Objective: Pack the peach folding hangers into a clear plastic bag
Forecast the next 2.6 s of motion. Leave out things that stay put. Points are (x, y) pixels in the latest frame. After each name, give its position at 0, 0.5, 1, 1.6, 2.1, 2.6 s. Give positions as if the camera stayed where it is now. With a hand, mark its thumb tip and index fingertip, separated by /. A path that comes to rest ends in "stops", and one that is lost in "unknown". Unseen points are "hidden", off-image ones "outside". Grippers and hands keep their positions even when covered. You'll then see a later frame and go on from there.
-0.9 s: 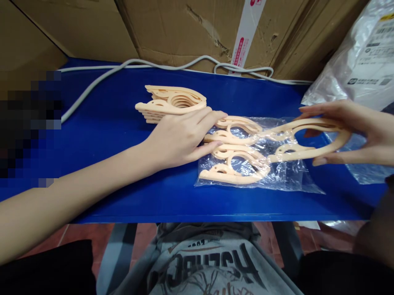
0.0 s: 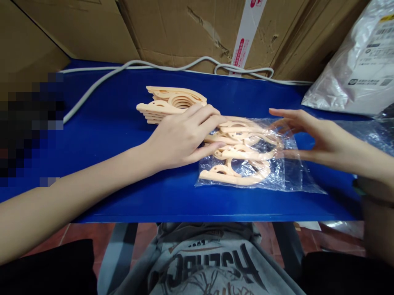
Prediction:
peach folding hanger: (247, 143) (240, 147) (237, 148) (237, 142) stops
clear plastic bag: (257, 156) (258, 155) (259, 155) (263, 158) (245, 153) (232, 151)
left hand: (221, 141)/(222, 123) (226, 153)/(222, 131) (233, 162)/(239, 141) (271, 199)/(279, 170) (267, 210)/(274, 192) (186, 130)/(193, 70)
right hand: (276, 152)/(265, 110) (274, 152)/(261, 119) (284, 129)/(281, 104) (286, 109)/(279, 96) (264, 146)/(253, 109) (240, 187)/(230, 140)

